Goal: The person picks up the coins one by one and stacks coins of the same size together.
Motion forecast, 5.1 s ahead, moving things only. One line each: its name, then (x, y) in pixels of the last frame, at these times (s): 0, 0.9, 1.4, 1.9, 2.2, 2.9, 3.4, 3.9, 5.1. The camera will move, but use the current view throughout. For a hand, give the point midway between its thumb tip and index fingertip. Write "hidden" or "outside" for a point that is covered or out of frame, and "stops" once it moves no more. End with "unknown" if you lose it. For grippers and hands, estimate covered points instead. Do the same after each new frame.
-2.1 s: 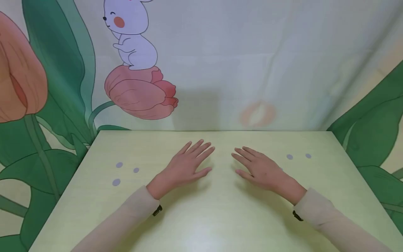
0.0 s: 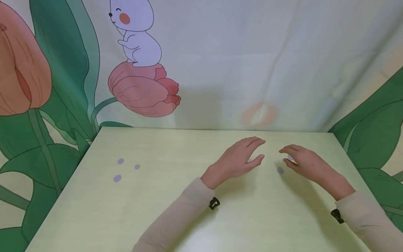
large round silver coin: (280, 170) (280, 170) (280, 170) (280, 170) (280, 170) (280, 170) (279, 171) (279, 170) (270, 168)
left hand: (252, 147) (262, 153) (264, 160) (264, 164) (264, 165) (265, 165) (265, 167) (265, 165) (256, 164)
right hand: (269, 154) (272, 164) (271, 165) (269, 165) (269, 167) (268, 166) (268, 169) (268, 166) (259, 164)

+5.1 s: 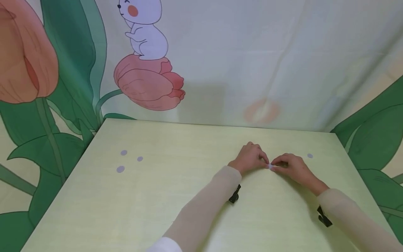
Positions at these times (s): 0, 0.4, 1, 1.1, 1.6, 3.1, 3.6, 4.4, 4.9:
large round silver coin: (270, 166) (265, 165) (264, 165) (263, 165) (257, 165) (252, 164) (251, 163) (246, 162) (243, 161)
left hand: (257, 161) (252, 160) (250, 159) (250, 160) (245, 160) (240, 158) (240, 158) (235, 157) (232, 157)
right hand: (259, 161) (254, 160) (254, 161) (254, 161) (249, 161) (244, 160) (243, 159) (239, 158) (237, 158)

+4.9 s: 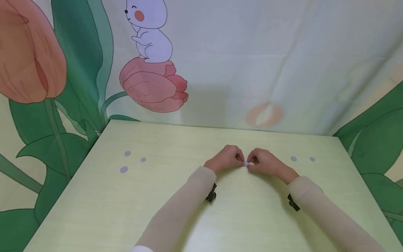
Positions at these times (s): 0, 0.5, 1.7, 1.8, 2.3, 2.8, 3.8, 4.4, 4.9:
large round silver coin: (246, 164) (246, 165) (239, 162) (239, 162) (238, 161) (231, 160) (218, 158) (213, 158) (213, 158)
left hand: (235, 160) (234, 159) (229, 157) (228, 157) (228, 157) (222, 156) (209, 155) (205, 155) (206, 155)
right hand: (239, 160) (239, 160) (233, 158) (233, 158) (232, 158) (226, 156) (214, 155) (210, 155) (210, 155)

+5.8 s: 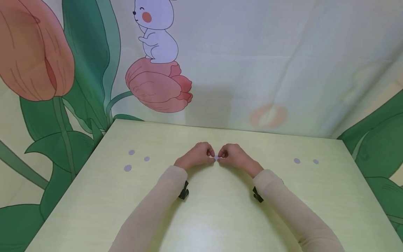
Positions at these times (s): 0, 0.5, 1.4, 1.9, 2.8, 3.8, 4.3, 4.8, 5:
large round silver coin: (217, 159) (217, 159) (216, 159) (216, 158) (214, 158) (161, 161) (181, 159) (213, 160) (215, 160)
left hand: (209, 155) (209, 155) (208, 155) (208, 155) (207, 154) (160, 150) (179, 155) (204, 155) (207, 156)

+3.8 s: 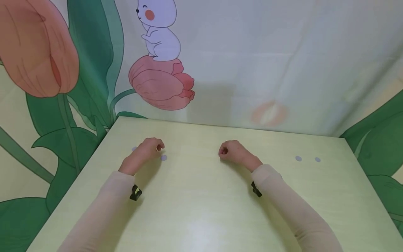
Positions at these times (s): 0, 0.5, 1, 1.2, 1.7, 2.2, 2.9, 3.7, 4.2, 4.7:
large round silver coin: (164, 158) (184, 156) (215, 157) (217, 157) stops
left hand: (162, 148) (182, 152) (206, 153) (209, 153) (210, 154) (211, 156) (212, 154) (192, 145) (159, 146) (146, 148)

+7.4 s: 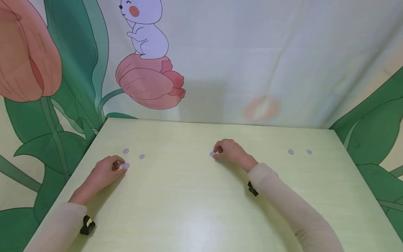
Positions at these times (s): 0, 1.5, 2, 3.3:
large round silver coin: (125, 166) (126, 166) (130, 161) (138, 147)
left hand: (131, 162) (131, 162) (134, 157) (141, 146)

